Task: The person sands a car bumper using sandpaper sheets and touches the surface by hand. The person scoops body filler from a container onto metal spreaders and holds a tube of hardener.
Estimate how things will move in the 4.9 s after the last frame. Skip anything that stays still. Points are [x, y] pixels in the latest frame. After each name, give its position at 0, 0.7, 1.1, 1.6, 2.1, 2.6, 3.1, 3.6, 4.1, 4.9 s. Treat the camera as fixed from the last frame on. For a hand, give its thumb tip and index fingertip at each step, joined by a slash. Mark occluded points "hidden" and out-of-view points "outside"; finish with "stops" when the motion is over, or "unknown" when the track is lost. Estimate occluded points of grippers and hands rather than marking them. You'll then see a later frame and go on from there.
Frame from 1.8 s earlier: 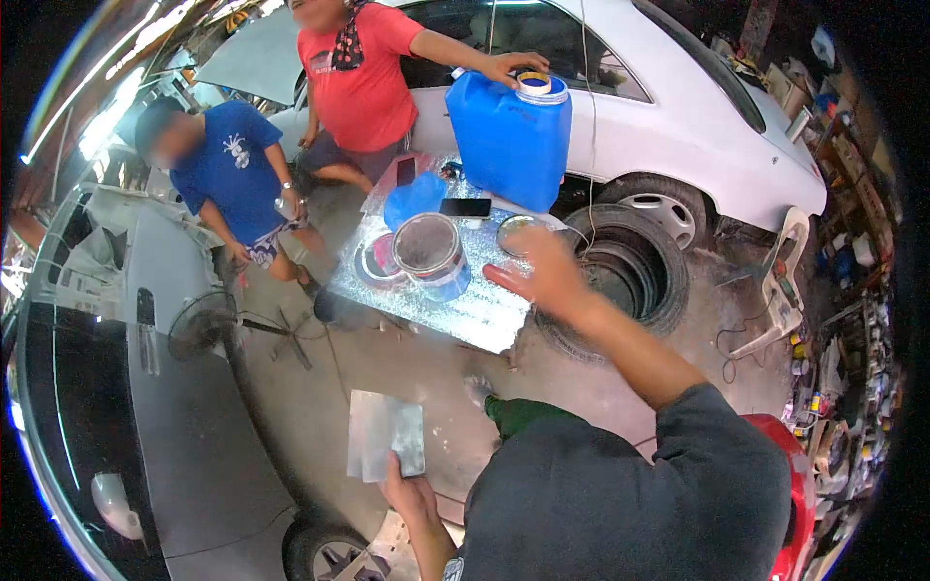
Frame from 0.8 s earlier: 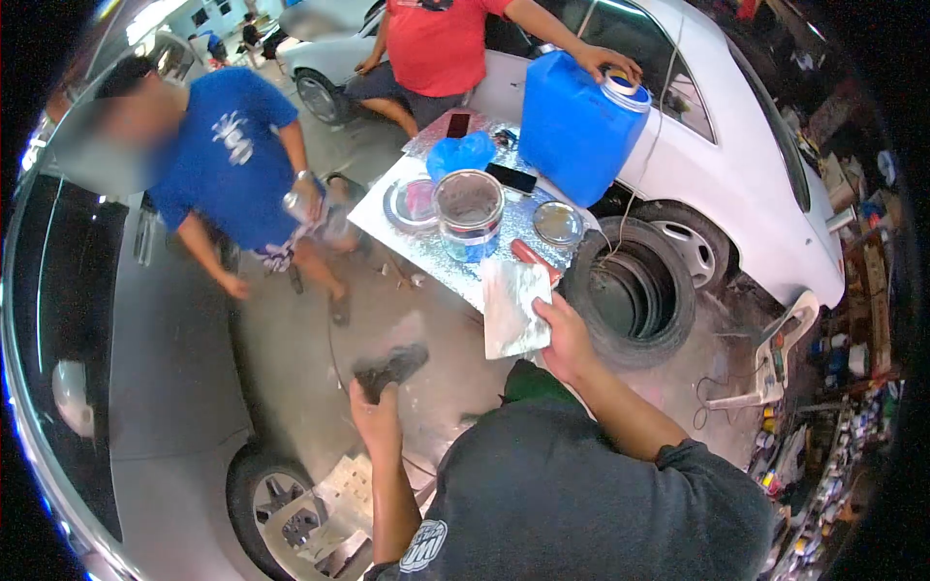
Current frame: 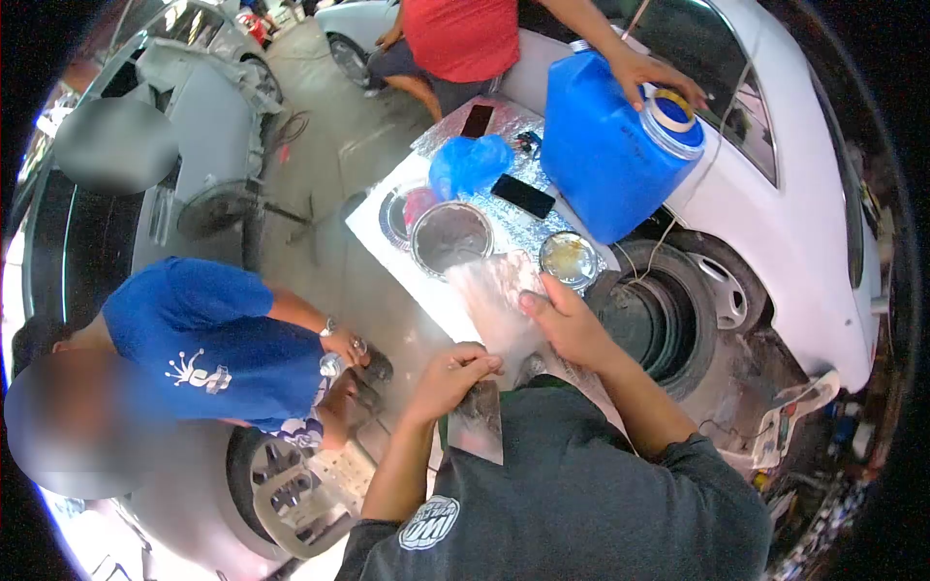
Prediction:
shiny metal spreader: [497, 301] [533, 291] [551, 207] [504, 303] [493, 333] [512, 281] [541, 296] [499, 325] [531, 300] [497, 297]
dark-stained metal spreader: [477, 421] [496, 373] [486, 390] [486, 435] [494, 448] [497, 421] [460, 384] [460, 335] [468, 316] [453, 330]
left hand: [491, 356]/[495, 365] [484, 281]/[499, 289] [502, 302]/[494, 276] [540, 395]/[536, 339] [551, 410]/[537, 358] [516, 332]/[511, 342] [439, 290]/[447, 293] [397, 290]/[409, 272] [454, 414]/[443, 391] [414, 363]/[374, 355]
right hand: [523, 303]/[516, 287] [543, 284]/[531, 266] [564, 206]/[558, 185] [523, 294]/[502, 274] [515, 322]/[500, 298] [532, 273]/[526, 253] [553, 290]/[539, 267] [523, 337]/[502, 320] [546, 303]/[525, 295] [512, 300]/[499, 276]

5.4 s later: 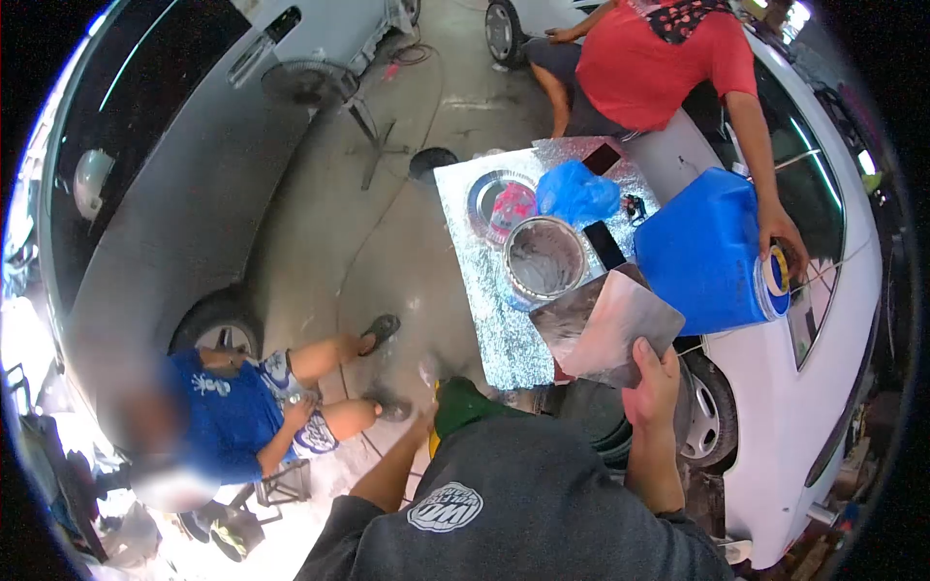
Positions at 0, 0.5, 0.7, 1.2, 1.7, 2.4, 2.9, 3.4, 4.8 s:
shiny metal spreader: [622, 328] [589, 363] [594, 351] [567, 379] [479, 435] [570, 440] [572, 344] hidden [550, 317]
dark-stained metal spreader: [564, 320] [545, 357] [550, 336] [487, 231] [482, 145] [554, 198] [571, 239] [577, 242] [569, 232]
left hand: [441, 405]/[443, 406] [504, 370]/[513, 346] [549, 356]/[539, 371] [461, 239]/[465, 256] [484, 154]/[503, 179] [553, 213]/[569, 245] [571, 256]/[581, 283] [576, 257]/[586, 284] [568, 245]/[581, 274]
right hand: [641, 340]/[633, 314] [611, 371]/[601, 354] [607, 362]/[596, 343] [574, 386]/[576, 379] [470, 444]/[480, 437] [567, 457]/[575, 447] [574, 354]/[569, 348] [572, 299]/[559, 298] [566, 323]/[561, 318]

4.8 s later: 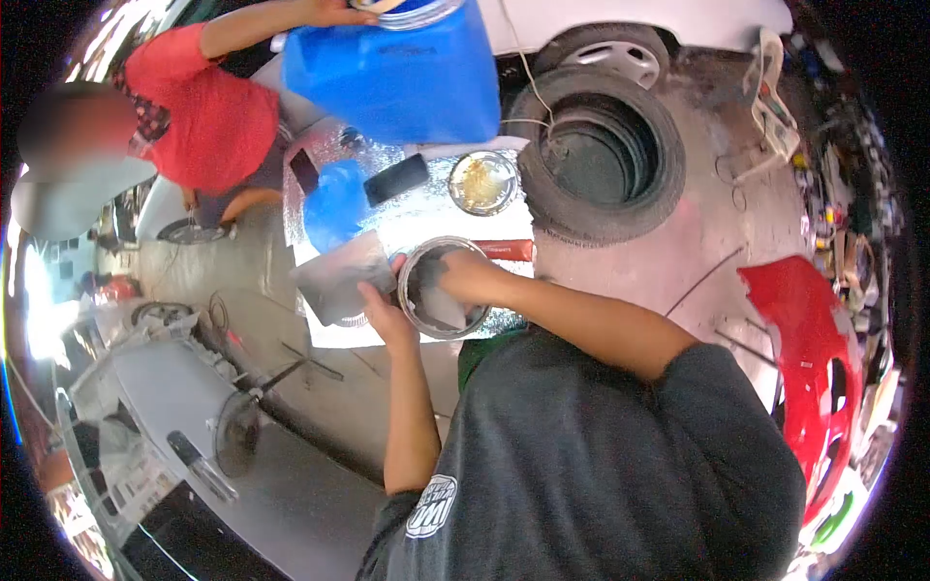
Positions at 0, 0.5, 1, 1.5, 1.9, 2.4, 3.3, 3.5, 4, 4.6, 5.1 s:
shiny metal spreader: [439, 298] [406, 285] [343, 304] [292, 321] [310, 299] [377, 247] [475, 235] [475, 235] [502, 219] [471, 280] [479, 282]
dark-stained metal spreader: [344, 277] [308, 282] [290, 302] [326, 319] [319, 291] [335, 267] [417, 293] [417, 307] [374, 311] [380, 262] [398, 263]
left hand: [357, 282]/[394, 258] [310, 287]/[350, 261] [296, 303]/[309, 290] [313, 326]/[314, 310] [275, 319]/[298, 284] [288, 286]/[306, 252] [381, 295]/[393, 262] [386, 308]/[397, 268] [350, 330]/[340, 284] [381, 290]/[372, 262] [387, 272]/[381, 248]
right hand: [446, 282]/[443, 280] [411, 276]/[408, 264] [358, 305]/[358, 289] [326, 293]/[309, 299] [364, 273]/[329, 273] [455, 221]/[440, 211] [508, 292]/[464, 277] [516, 297]/[469, 292] [542, 257]/[489, 249] [511, 319]/[469, 316] [505, 322]/[459, 317]

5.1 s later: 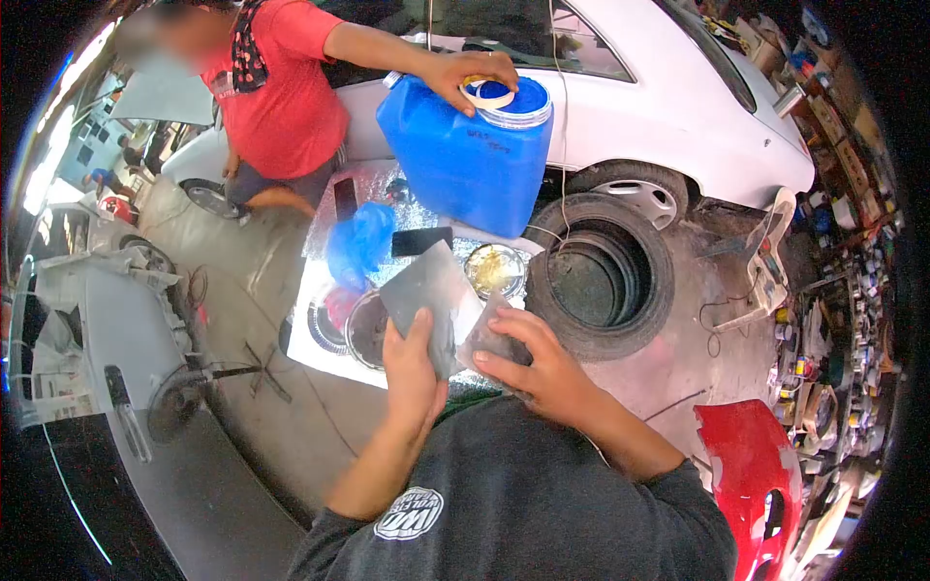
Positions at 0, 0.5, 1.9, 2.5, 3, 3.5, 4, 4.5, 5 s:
shiny metal spreader: [494, 338] [541, 285] [474, 312] [297, 276] [344, 286] [397, 289] [468, 287] [619, 311] [602, 325]
dark-stained metal spreader: [433, 305] [470, 338] [436, 402] [295, 330] [336, 350] [378, 356] [435, 355] [611, 381] [616, 390]
red hardener tube: [493, 332] [493, 332] [493, 332] [493, 332] [492, 331] [497, 343] [545, 402] [646, 351] [695, 312]
left hand: [424, 308]/[422, 289] [459, 332]/[464, 318] [418, 389]/[444, 370] [280, 328]/[283, 312] [320, 351]/[324, 327] [362, 352]/[368, 323] [433, 357]/[434, 323] [608, 387]/[593, 358] [614, 396]/[593, 371]
right hand: [501, 376]/[474, 357] [539, 316]/[530, 272] [501, 324]/[480, 304] [527, 354]/[526, 353] [515, 344]/[518, 347] [523, 347]/[527, 346] [552, 393]/[542, 390] [659, 370]/[644, 369] [705, 346]/[691, 337]

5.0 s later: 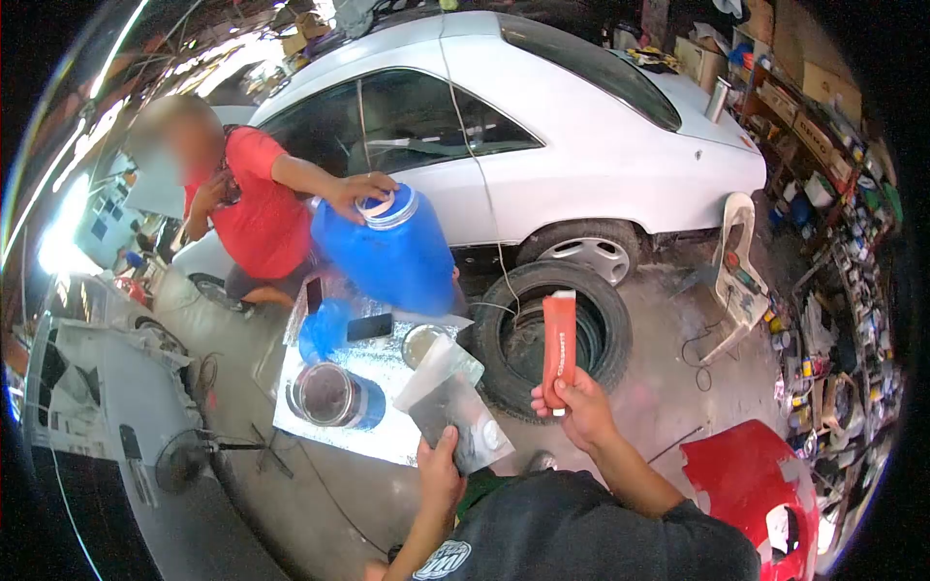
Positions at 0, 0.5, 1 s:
red hardener tube: [559, 349] [621, 331] [860, 188]
right hand: [559, 378]/[548, 372] [620, 333]/[611, 331] [862, 202]/[815, 163]

